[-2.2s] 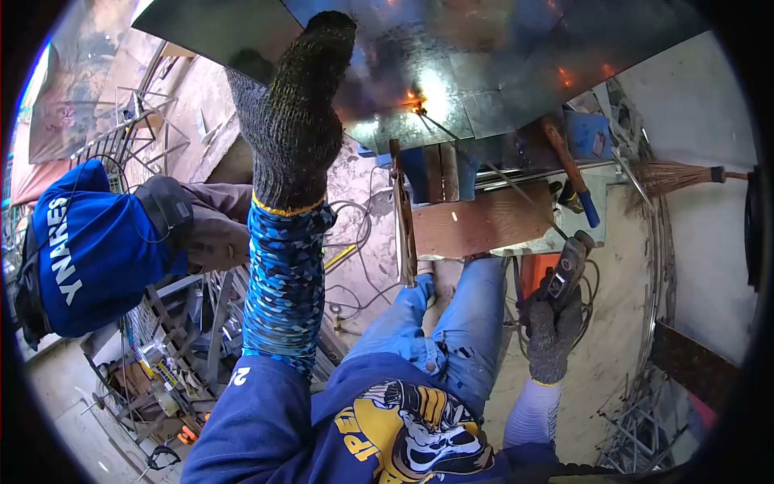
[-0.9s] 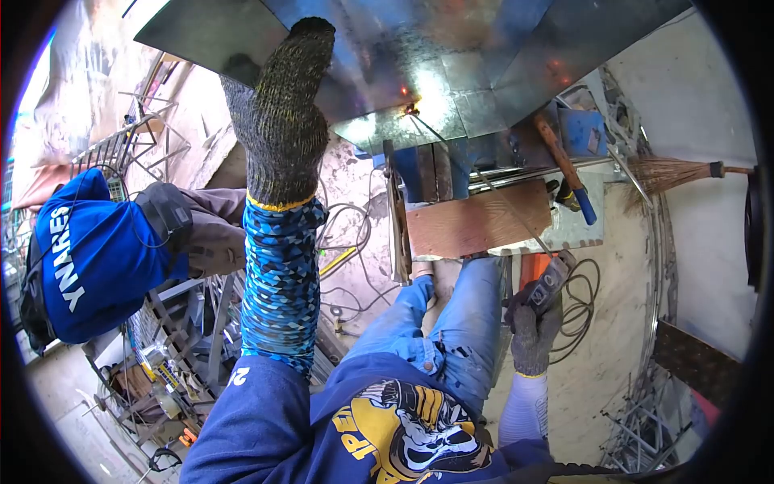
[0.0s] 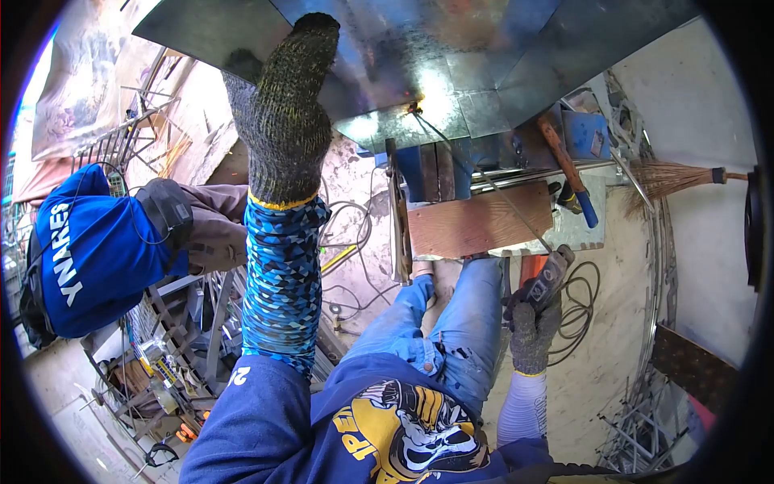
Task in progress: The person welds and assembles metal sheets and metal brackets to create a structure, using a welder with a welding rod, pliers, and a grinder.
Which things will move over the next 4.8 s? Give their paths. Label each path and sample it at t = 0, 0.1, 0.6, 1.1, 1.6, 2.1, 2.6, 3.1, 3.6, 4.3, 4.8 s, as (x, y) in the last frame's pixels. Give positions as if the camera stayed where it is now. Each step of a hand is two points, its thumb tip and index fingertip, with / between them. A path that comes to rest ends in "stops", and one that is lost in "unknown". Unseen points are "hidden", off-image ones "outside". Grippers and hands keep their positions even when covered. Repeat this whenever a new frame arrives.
black electrode holder with welding rod: (547, 280) (547, 279) (547, 276) (552, 314) (562, 321) (555, 306) (556, 301) (555, 310) (553, 311) (551, 310) (563, 318)
left hand: (303, 69)/(299, 38) (304, 68)/(301, 36) (281, 64)/(286, 33) (287, 74)/(292, 44) (246, 57)/(245, 19) (240, 38)/outside (291, 41)/(284, 6) (271, 31)/(281, 1) (260, 29)/(275, 2) (268, 25)/(279, 3) (277, 29)/(281, 2)
right hand: (519, 305)/(528, 289) (519, 304)/(528, 289) (525, 299)/(524, 292) (527, 330)/(531, 318) (535, 341)/(538, 328) (529, 330)/(536, 312) (527, 327)/(537, 306) (525, 334)/(534, 316) (523, 333)/(533, 316) (524, 336)/(530, 317) (533, 335)/(532, 321)

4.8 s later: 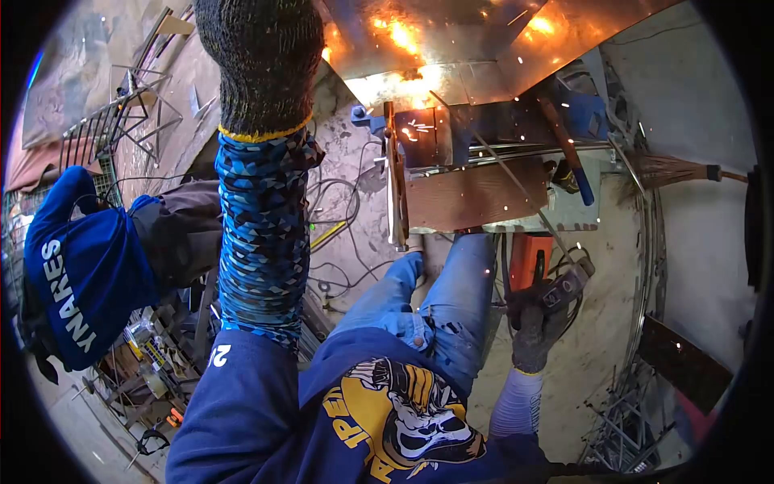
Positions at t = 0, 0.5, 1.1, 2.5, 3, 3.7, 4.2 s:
black electrode holder with welding rod: (565, 288) (558, 286) (556, 287) (546, 275) (559, 282) (558, 276) (558, 263)
right hand: (535, 305)/(533, 291) (532, 304)/(532, 297) (533, 304)/(533, 293) (518, 297)/(528, 277) (537, 302)/(532, 287) (532, 294)/(535, 284) (531, 285)/(535, 272)

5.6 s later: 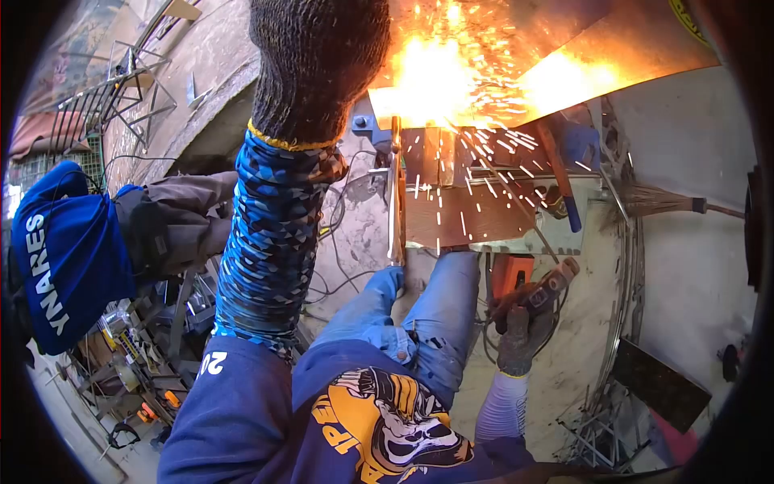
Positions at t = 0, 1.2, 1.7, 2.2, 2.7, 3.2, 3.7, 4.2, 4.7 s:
black electrode holder with welding rod: (547, 289) (544, 276) (556, 311) (558, 395) (573, 462) outside (541, 373) (592, 265) (582, 250)
left hand: outside outside outside outside (444, 382)/(457, 359) (496, 480)/(504, 448) (502, 387)/(504, 360) (414, 319)/(407, 300) (361, 309)/(349, 302)
right hand: (520, 308)/(519, 291) (522, 297)/(522, 277) (529, 330)/(527, 310) (528, 395)/(534, 377) (558, 450)/(563, 431) (567, 483)/(570, 465) (533, 356)/(532, 352) (593, 268)/(587, 261) (581, 258)/(577, 250)

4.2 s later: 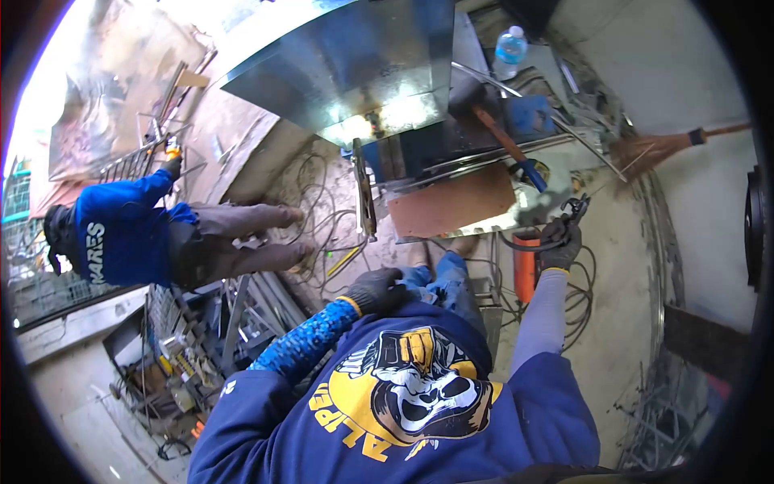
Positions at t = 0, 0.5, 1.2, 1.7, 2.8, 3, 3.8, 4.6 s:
black electrode holder with welding rod: (568, 219) (561, 211) (565, 213) (554, 206) (551, 213) stops
reddish-brown board: (452, 201) (452, 201) (452, 201) (452, 201) (452, 201) (452, 201) (454, 204) (454, 253)
left hand: (404, 289)/(400, 277) (367, 292)/(360, 290) (370, 281)/(366, 280) (336, 236)/(335, 235) (330, 218)/(324, 208) (337, 273)/(337, 279) (360, 281)/(359, 282) (384, 243)/(383, 251)
right hand: (575, 222)/(566, 217) (566, 218)/(561, 212) (552, 214)/(549, 218) (534, 218)/(539, 226) (492, 255)/(493, 252) (497, 239)/(498, 240) (501, 209)/(502, 208) (508, 263)/(512, 261)

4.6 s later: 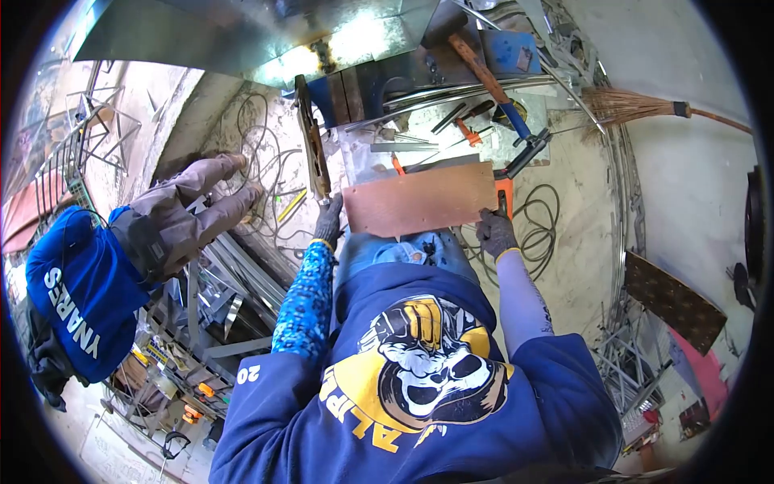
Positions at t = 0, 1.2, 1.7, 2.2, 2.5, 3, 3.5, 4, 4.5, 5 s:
reddish-brown board: (420, 200) (418, 249) (419, 186) hidden hidden hidden hidden hidden hidden hidden
flat metal file: (443, 162) (443, 162) (443, 162) (443, 162) (443, 162) (401, 150) (410, 154) (393, 126) (332, 94) (335, 89)
left hand: (339, 193)/(339, 200) (334, 259)/(336, 257) (331, 256)/(325, 254) (337, 260)/(332, 258) (341, 261)/(336, 256) (331, 266)/(326, 262) (311, 240)/(311, 240) (318, 163)/(319, 136) (335, 161)/(338, 155) (321, 161)/(327, 161)
right hand: (480, 211)/(485, 209) (431, 258)/(437, 251) (430, 185)/(432, 180) (427, 156)/(431, 151) (450, 184)/(452, 180) (428, 139)/(433, 140) (426, 170)/(427, 159) (390, 167)/(398, 151) (348, 119)/(361, 108) (356, 127)/(374, 115)

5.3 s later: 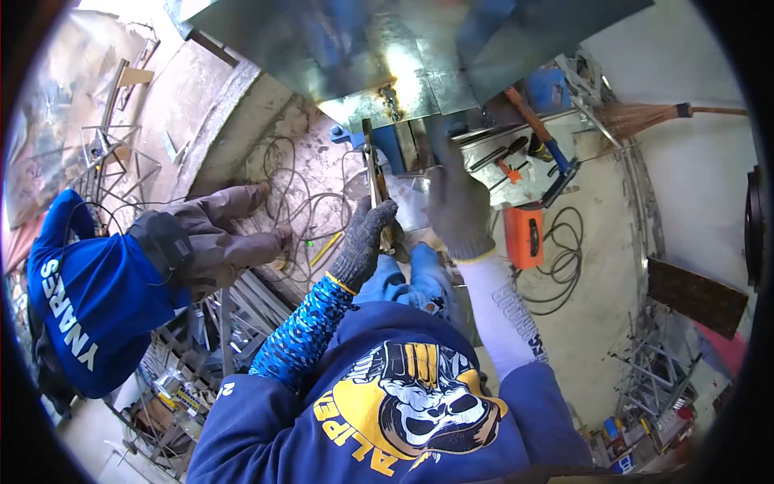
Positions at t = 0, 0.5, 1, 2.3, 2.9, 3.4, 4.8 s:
flat metal file: (440, 143) (444, 115) (447, 123) (433, 156) (455, 145) (441, 161) (430, 136)
right hand: (435, 169)/(439, 140) (443, 177)/(452, 138) (429, 180)/(428, 147) (435, 201)/(437, 170) (455, 196)/(467, 167) (447, 204)/(452, 176) (431, 171)/(430, 138)

